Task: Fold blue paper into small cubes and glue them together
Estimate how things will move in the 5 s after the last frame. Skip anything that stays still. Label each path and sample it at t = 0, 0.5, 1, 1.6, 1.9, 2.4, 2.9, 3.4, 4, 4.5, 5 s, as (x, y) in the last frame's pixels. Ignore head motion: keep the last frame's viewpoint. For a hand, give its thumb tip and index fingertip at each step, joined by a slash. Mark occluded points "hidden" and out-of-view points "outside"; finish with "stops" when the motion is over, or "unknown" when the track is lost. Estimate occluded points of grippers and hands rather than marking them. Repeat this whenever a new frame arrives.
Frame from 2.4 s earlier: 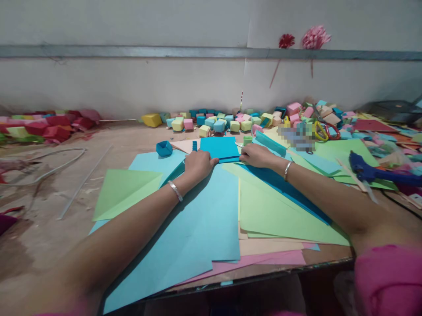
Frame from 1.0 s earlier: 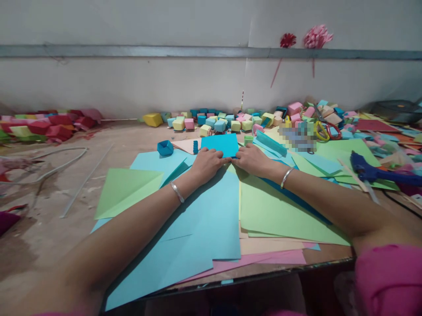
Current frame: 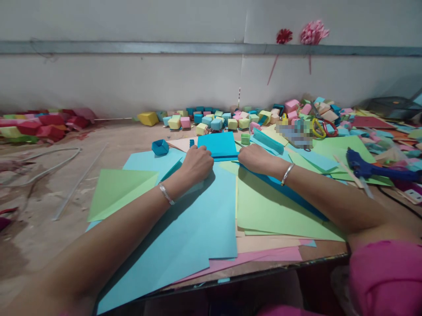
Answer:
blue paper strip: (223, 159) (224, 158) (223, 158) (223, 159) (223, 160) (224, 160) (225, 160) (224, 157) (225, 157) (224, 159) (222, 150)
left hand: (205, 165)/(205, 170) (205, 165)/(206, 170) (206, 165)/(207, 168) (214, 160)/(214, 160) (215, 159)/(213, 162) (218, 161)/(216, 162) (219, 162)/(218, 162) (213, 159)/(215, 158) (219, 156)/(219, 158) (223, 158)/(223, 160) (216, 151)/(215, 156)
right hand: (249, 160)/(247, 164) (253, 161)/(249, 166) (242, 157)/(240, 158) (240, 157)/(237, 159) (235, 157)/(236, 160) (234, 158)/(234, 160) (234, 159)/(234, 160) (234, 155)/(231, 157) (232, 152)/(230, 156) (226, 158)/(228, 160) (237, 147)/(234, 152)

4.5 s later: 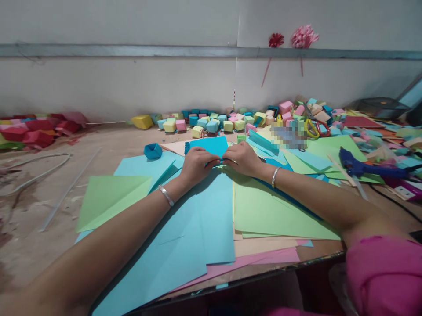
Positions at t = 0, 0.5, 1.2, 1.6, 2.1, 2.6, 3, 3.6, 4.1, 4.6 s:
blue paper strip: (220, 162) (218, 153) (216, 142) (211, 142) (222, 127) (205, 147) (203, 150) (211, 157) (216, 155) (221, 158)
blue square paper sheet: (209, 146) (209, 146) (209, 146) (209, 146) (221, 154) (221, 149) stops
left hand: (220, 161)/(220, 163) (212, 154)/(212, 159) (204, 142)/(203, 146) (197, 138)/(202, 146) (226, 171)/(223, 161) (214, 149)/(214, 154) (214, 151)/(212, 154) (213, 153)/(208, 153) (216, 152)/(216, 156) (219, 157)/(217, 156)
right hand: (223, 161)/(225, 162) (233, 150)/(231, 154) (236, 144)/(239, 151) (230, 149)/(232, 155) (235, 141)/(237, 151) (224, 159)/(227, 167) (228, 152)/(221, 154) (220, 165)/(217, 169) (223, 157)/(224, 159) (225, 156)/(225, 160)

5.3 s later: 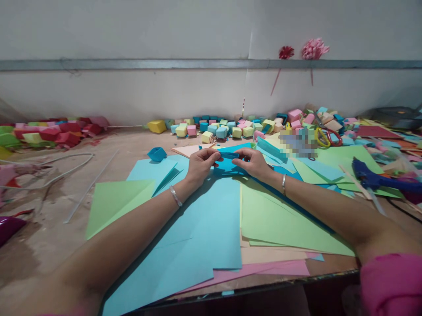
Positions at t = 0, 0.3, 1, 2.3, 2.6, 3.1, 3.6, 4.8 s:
blue paper strip: (228, 156) (228, 156) (227, 157) (230, 163) (231, 161) (232, 161) (231, 163) (231, 168)
left hand: (223, 154)/(220, 156) (223, 153)/(220, 155) (221, 158)/(221, 155) (226, 165)/(227, 164) (230, 163)/(230, 165) (232, 167)/(228, 172) (233, 167)/(228, 172) (232, 165)/(229, 168)
right hand: (232, 160)/(233, 158) (233, 160)/(236, 161) (234, 161)/(234, 159) (236, 162)/(236, 165) (233, 162)/(234, 160) (233, 166)/(236, 166) (232, 166)/(235, 167) (235, 164)/(228, 165)

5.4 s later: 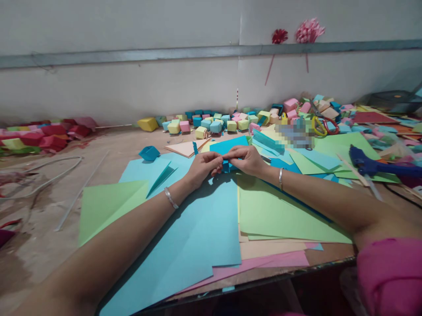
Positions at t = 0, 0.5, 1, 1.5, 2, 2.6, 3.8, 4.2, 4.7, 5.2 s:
left hand: (226, 161)/(224, 164) (229, 163)/(225, 165) (233, 166)/(228, 167) (227, 163)/(222, 162) (222, 160)/(222, 160) (218, 154)/(221, 155) (224, 159)/(226, 163) (226, 163)/(226, 170) (215, 159)/(219, 159) (218, 164)/(221, 165)
right hand: (230, 158)/(221, 160) (225, 160)/(229, 163) (230, 162)/(239, 166) (226, 159)/(229, 163) (227, 157)/(228, 156) (224, 161)/(227, 163) (225, 159)/(230, 157) (225, 162)/(231, 162) (227, 160)/(223, 151) (226, 164)/(224, 161)

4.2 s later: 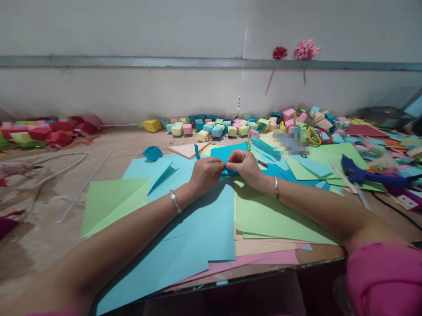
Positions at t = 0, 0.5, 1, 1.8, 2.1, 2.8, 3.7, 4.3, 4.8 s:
blue paper strip: (226, 167) (222, 161) (224, 167) (223, 167) (224, 167) (224, 166) (221, 152) (223, 157) (222, 156)
left hand: (226, 166)/(225, 172) (215, 162)/(219, 161) (218, 166)/(221, 168) (216, 168)/(220, 166) (221, 168)/(222, 169) (221, 168)/(223, 169) (224, 154)/(226, 164) (223, 161)/(224, 154) (222, 161)/(222, 155)
right hand: (225, 165)/(231, 164) (227, 163)/(223, 154) (226, 167)/(223, 163) (227, 169)/(223, 167) (227, 168)/(224, 166) (226, 168)/(223, 166) (228, 160)/(222, 158) (223, 159)/(226, 159) (226, 156)/(226, 158)

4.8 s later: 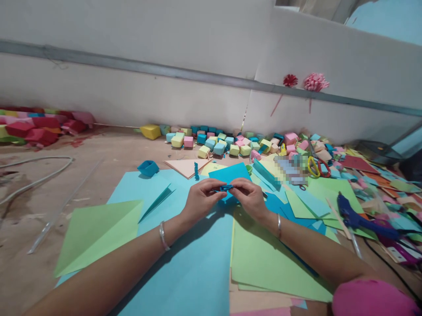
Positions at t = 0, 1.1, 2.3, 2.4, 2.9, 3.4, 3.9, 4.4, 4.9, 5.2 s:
blue paper strip: (226, 188) (227, 191) (223, 189) (221, 188) (222, 188) (223, 190) (218, 186) (208, 175) stops
scissors with red and yellow handles: (316, 165) (316, 165) (316, 165) (316, 165) (316, 165) (316, 158) (363, 115) (234, 176) (229, 182) (227, 184)
left hand: (226, 194)/(226, 186) (227, 196)/(228, 189) (224, 190)/(220, 188) (222, 188)/(218, 186) (223, 190)/(219, 189) (224, 191)/(219, 191) (221, 185)/(217, 185) (211, 175)/(205, 176) stops
right hand: (230, 189)/(230, 190) (233, 189)/(229, 192) (224, 190)/(222, 188) (230, 183)/(226, 181) (332, 154)/(329, 156) (316, 165)/(322, 163) (306, 129)/(315, 114) (240, 188)/(230, 172) (231, 193)/(227, 184) (229, 195)/(225, 185)

